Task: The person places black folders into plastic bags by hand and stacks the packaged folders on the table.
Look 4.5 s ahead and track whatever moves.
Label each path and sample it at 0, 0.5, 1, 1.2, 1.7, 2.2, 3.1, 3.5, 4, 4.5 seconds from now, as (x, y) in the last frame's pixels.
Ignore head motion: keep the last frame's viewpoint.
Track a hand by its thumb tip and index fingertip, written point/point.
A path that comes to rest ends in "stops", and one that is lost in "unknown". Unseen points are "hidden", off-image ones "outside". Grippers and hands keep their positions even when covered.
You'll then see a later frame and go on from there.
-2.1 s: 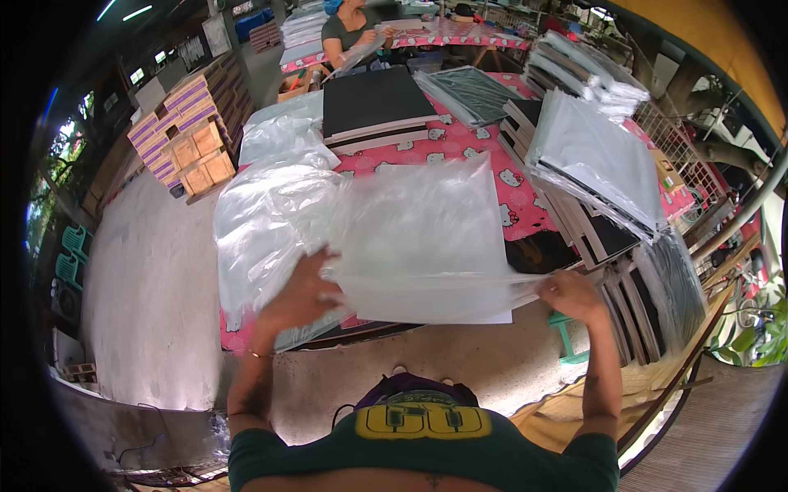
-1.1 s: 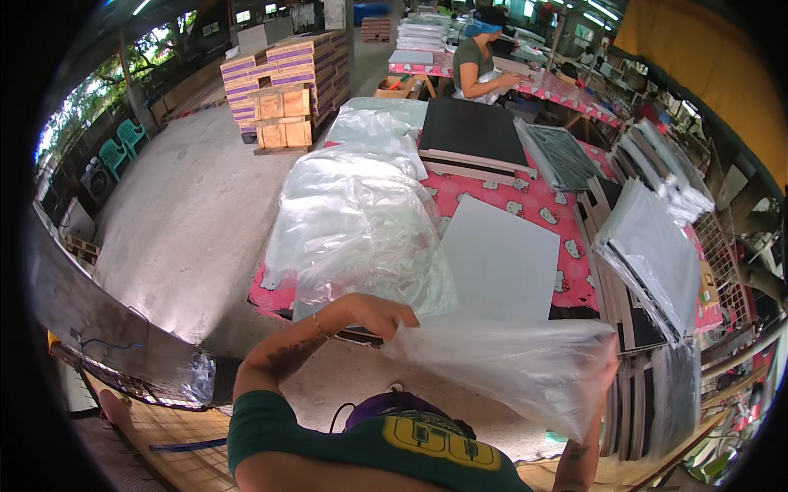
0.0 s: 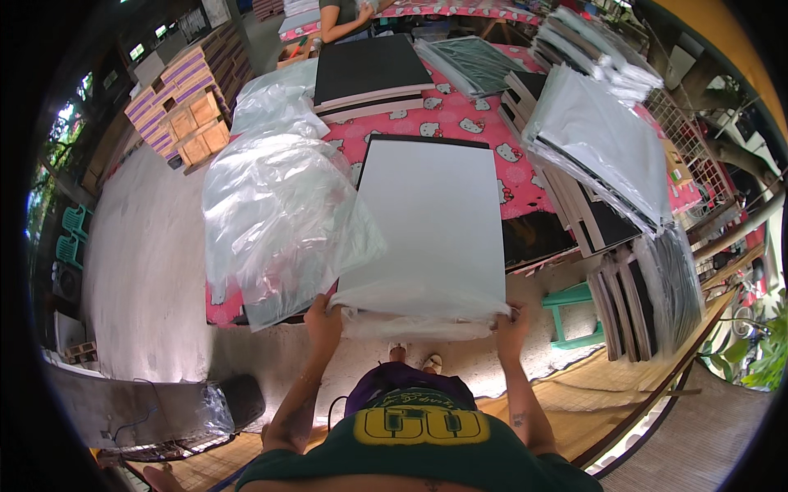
clear plastic bag: (419, 316) (476, 85) (480, 120) (499, 99) (605, 135) stops
black and white folder board: (427, 224) (457, 133) (474, 122) (497, 99) (607, 137) stops
clear plastic bag: hidden hidden hidden hidden hidden (313, 228) (304, 246) (355, 258) (416, 259) (458, 233)
left hand: (336, 309)/(330, 294) (304, 92)/(317, 78) (386, 193)/(388, 197) (410, 166)/(408, 169) (541, 110)/(539, 116) (350, 230)/(341, 220) (282, 224)/(281, 219) (285, 238)/(276, 229) (370, 227)/(371, 224) (258, 214)/(256, 208)
right hand: (500, 318)/(504, 300) (632, 163)/(624, 142) (527, 230)/(527, 228) (554, 208)/(562, 201) (662, 188)/(662, 185) (622, 228)/(625, 223) (344, 268)/(353, 265) (424, 237)/(421, 243) (447, 263)/(443, 249) (583, 253)/(576, 251)

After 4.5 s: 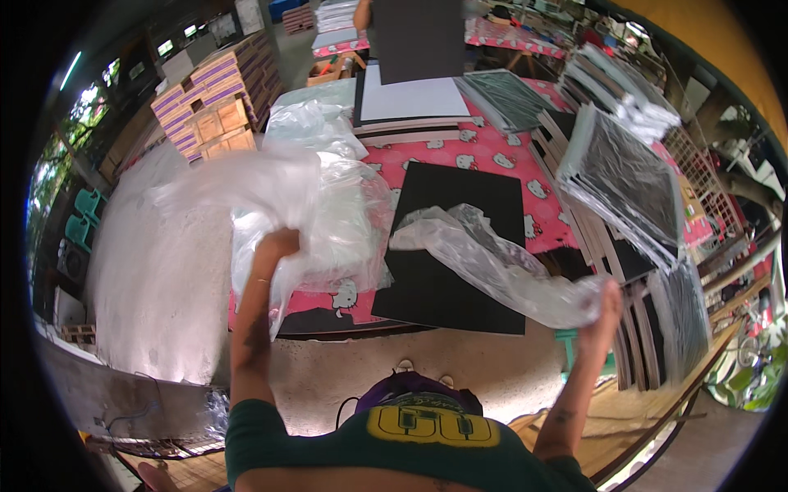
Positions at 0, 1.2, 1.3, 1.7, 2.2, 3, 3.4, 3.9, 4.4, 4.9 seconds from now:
clear plastic bag: (499, 264) (432, 313) (422, 312) (452, 296) (471, 282) (486, 222) (464, 312) (453, 320) (428, 321) (468, 331)
clear plastic bag: (252, 184) (308, 229) stops
left hand: (301, 228)/(297, 221) (429, 244)/(425, 242) (408, 223)/(406, 228) (432, 230)/(424, 234) (408, 250)/(413, 237) (387, 300)/(386, 268) (311, 244)/(321, 248) (343, 259)/(364, 272) (347, 275)/(365, 284) (348, 307)/(354, 309)
right hand: (610, 288)/(603, 285) (454, 310)/(452, 288) (490, 299)/(489, 286) (506, 285)/(517, 263) (546, 282)/(537, 285) (542, 321)/(558, 289) (567, 340)/(548, 325) (534, 340)/(523, 338) (542, 314)/(526, 317) (564, 329)/(552, 327)

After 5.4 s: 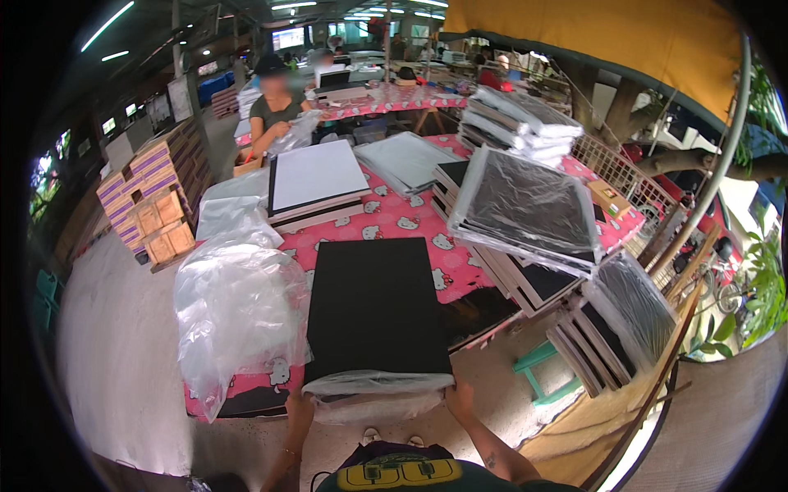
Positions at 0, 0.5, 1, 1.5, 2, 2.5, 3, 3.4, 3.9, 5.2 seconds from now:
clear plastic bag: (376, 394) (371, 383) (373, 399) (320, 353) (375, 198) (400, 199) (522, 177) (512, 188) (511, 204) (511, 204)
black and white folder board: (374, 310) (367, 305) (367, 312) (343, 325) (376, 229) (399, 211) (522, 184) (513, 193) (514, 207) (514, 207)
clear plastic bag: (240, 320) (240, 320) (240, 320) (240, 320) (240, 320) (240, 320) (240, 320) (240, 320) (221, 309) (301, 341)
left hand: (309, 396)/(304, 386) (296, 381)/(293, 372) (310, 398)/(303, 381) (215, 296)/(224, 275) (288, 238)/(292, 235) (326, 284)/(322, 285) (448, 214)/(450, 221) (458, 215)/(463, 218) (272, 282)/(263, 262) (282, 299)/(282, 301)
right hand: (450, 386)/(454, 366) (463, 379)/(459, 364) (458, 396)/(460, 378) (507, 331)/(501, 300) (487, 256)/(483, 244) (471, 310)/(473, 316) (598, 248)/(595, 247) (544, 242)/(562, 223) (475, 233)/(485, 214) (399, 330)/(396, 306)

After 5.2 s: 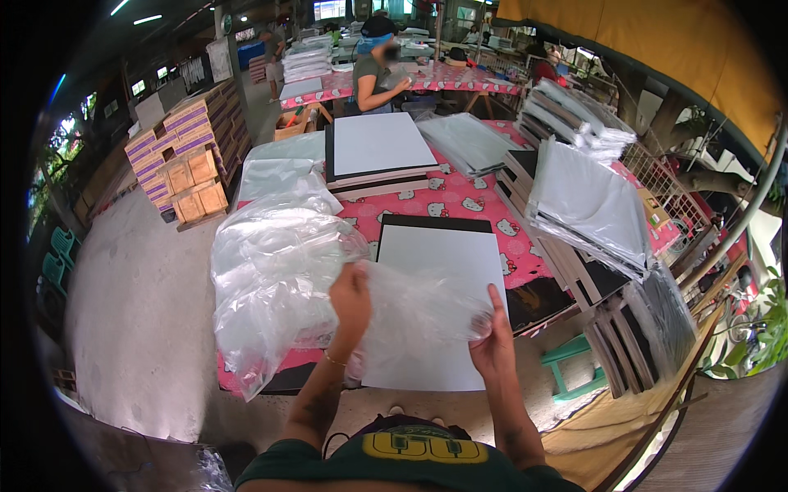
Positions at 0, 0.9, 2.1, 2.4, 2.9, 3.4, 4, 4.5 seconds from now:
clear plastic bag: (412, 320) (469, 268) (431, 398) (433, 405) (435, 403) (464, 167) (450, 211) (597, 165)
black and white folder board: (437, 295) (437, 295) (437, 295) (437, 295) (439, 313) (457, 220) (451, 216) (592, 174)
left hand: (367, 271)/(366, 272) (371, 308)/(358, 295) (358, 373)/(357, 379) (356, 389)/(355, 382) (360, 393)/(357, 383) (335, 171)/(337, 149) (377, 269)/(378, 268) (522, 186)/(521, 194)
right hand: (502, 312)/(490, 288) (550, 310)/(562, 297) (513, 417)/(511, 419) (521, 401)/(515, 393) (518, 397)/(521, 376) (605, 226)/(598, 207) (509, 300)/(506, 298) (644, 242)/(640, 244)

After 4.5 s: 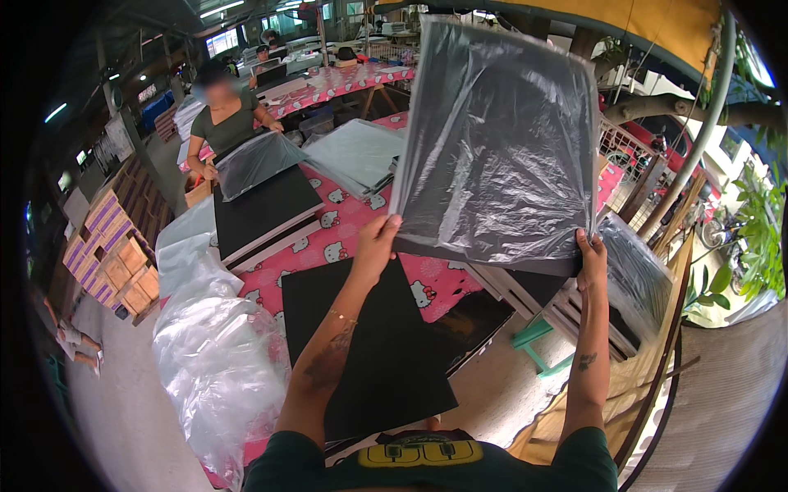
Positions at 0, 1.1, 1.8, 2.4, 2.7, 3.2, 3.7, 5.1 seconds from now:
clear plastic bag: (499, 148) (491, 220) stops
black and white folder board: (496, 160) (494, 221) stops
clear plastic bag: hidden (235, 410) (289, 415) (393, 370) (353, 395) (350, 414) (350, 368) (344, 454)
clear plastic bag: hidden hidden hidden (206, 386) (212, 405) (207, 425) stops
left hand: (396, 221)/(401, 228) (233, 407)/(225, 402) (265, 398)/(264, 394) (148, 400)/(152, 397) (251, 386)/(241, 375) (308, 423)/(307, 419) (281, 402)/(270, 396) (256, 430)/(267, 423)
right hand: (580, 231)/(577, 230) (424, 308)/(428, 289) (380, 389)/(365, 394) (489, 343)/(479, 344) (373, 392)/(369, 391) (381, 434)/(365, 404) (457, 379)/(469, 368) (470, 447)/(456, 445)

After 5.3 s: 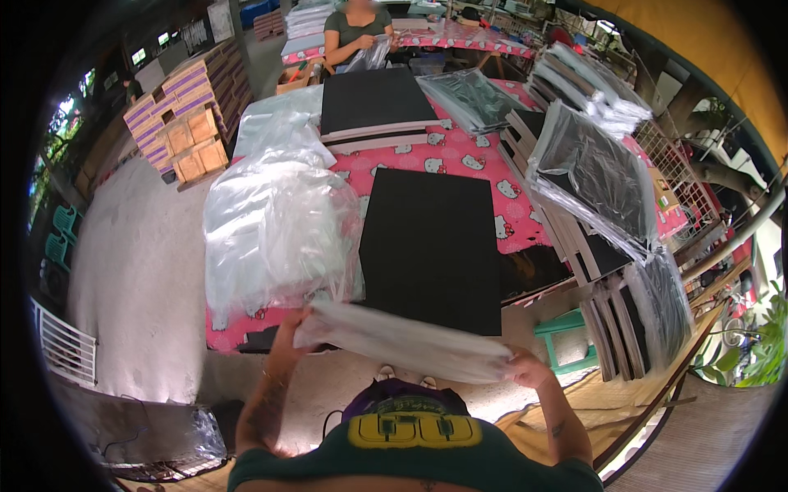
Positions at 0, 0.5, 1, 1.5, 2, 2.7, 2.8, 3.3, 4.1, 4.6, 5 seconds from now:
clear plastic bag: (406, 341) (422, 340) (425, 176) (475, 135) (578, 88) (625, 159) (623, 157) (591, 162) (589, 177) stops
black and white folder board: (431, 248) (429, 247) (433, 207) (469, 151) (563, 107) (616, 167) (617, 164) (593, 167) (590, 181) stops
clear plastic bag: (308, 234) (308, 234) (308, 234) (308, 234) (308, 234) (308, 234) (308, 234) (308, 234) (315, 264) (385, 293) (448, 306)
left hand: (323, 341)/(331, 326) (348, 331)/(342, 320) (259, 164)/(289, 140) (351, 198)/(354, 199) (461, 148)/(459, 150) (554, 171)/(549, 158) (552, 166)/(545, 159) (405, 210)/(403, 197) (373, 276)/(366, 253) (390, 263)/(388, 243) (426, 253)/(422, 237)
right hand: (509, 361)/(497, 340) (499, 345)/(507, 323) (639, 228)/(631, 194) (524, 242)/(519, 241) (605, 216)/(626, 205) (660, 236)/(659, 235) (660, 238)/(660, 236) (627, 224)/(633, 221) (402, 256)/(393, 260) (476, 265)/(467, 268) (525, 260)/(517, 262)

